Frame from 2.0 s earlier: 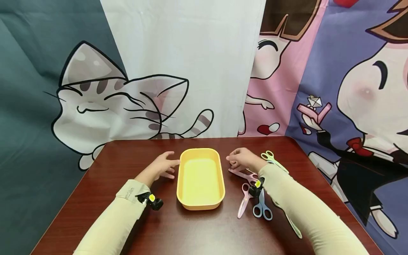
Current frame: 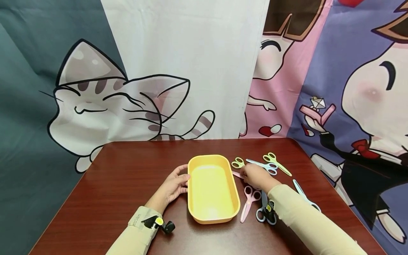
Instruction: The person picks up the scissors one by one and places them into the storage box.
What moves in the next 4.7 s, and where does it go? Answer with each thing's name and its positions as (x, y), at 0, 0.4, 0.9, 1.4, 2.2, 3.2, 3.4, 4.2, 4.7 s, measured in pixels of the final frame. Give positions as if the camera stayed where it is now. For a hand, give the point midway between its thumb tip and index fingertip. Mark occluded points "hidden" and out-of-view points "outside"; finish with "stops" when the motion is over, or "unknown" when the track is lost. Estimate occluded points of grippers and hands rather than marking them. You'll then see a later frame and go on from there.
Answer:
pink scissors: (242, 176) (243, 176) (236, 159) (211, 162) (207, 177) stops
right hand: (243, 179) (242, 177) (237, 161) (212, 162) (208, 176) (206, 177) (209, 166) (243, 166) (247, 168)

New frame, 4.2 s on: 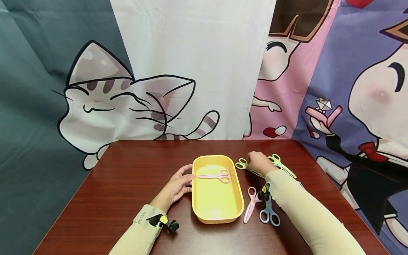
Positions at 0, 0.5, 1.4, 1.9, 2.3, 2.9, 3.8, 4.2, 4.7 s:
light green scissors: (247, 167) (247, 167) (224, 156) (210, 173) (211, 182) (211, 185) stops
right hand: (247, 166) (251, 169) (225, 158) (210, 175) (213, 182) (213, 184) (212, 185) (211, 182) (234, 156)

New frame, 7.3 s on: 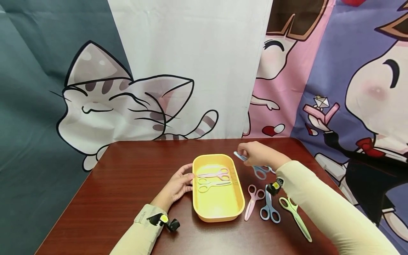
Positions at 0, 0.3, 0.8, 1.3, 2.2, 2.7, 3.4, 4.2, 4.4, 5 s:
light blue scissors: (252, 165) (229, 169) (218, 189) (216, 195) (217, 195) stops
right hand: (243, 161) (219, 169) (208, 191) (207, 197) (209, 192) (213, 194) (212, 193) stops

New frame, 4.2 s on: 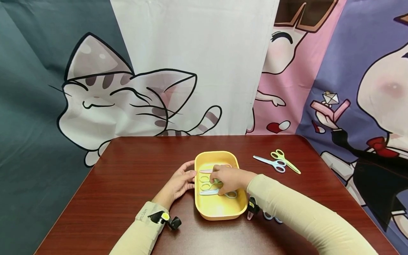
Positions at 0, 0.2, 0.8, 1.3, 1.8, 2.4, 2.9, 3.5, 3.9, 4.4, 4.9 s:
right hand: (214, 190) (214, 189) (214, 189) (219, 182) (222, 182) (221, 180) (221, 178) (257, 151) (282, 154) (288, 164) (292, 165)

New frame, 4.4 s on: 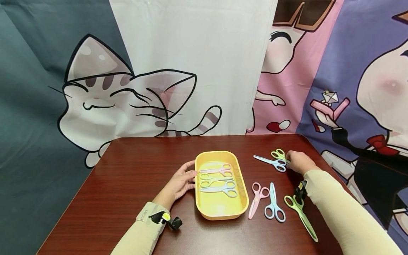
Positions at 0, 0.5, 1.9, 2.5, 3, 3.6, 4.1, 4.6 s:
light green scissors: (285, 160) (288, 159) (250, 152) (224, 186) (218, 199) stops
right hand: (289, 163) (292, 165) (253, 156) (229, 184) (224, 198) (224, 203) stops

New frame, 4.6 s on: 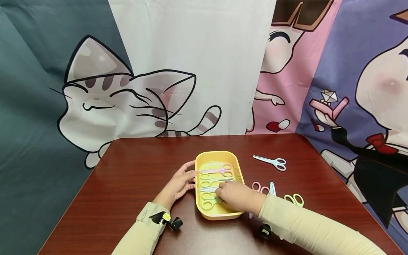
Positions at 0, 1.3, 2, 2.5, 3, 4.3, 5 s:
light green scissors: (295, 200) (295, 200) (295, 200) (295, 200) (301, 213) (287, 181) (211, 182)
right hand: (223, 202) (261, 179) (258, 197) (281, 188) (304, 215) (290, 185) (225, 182)

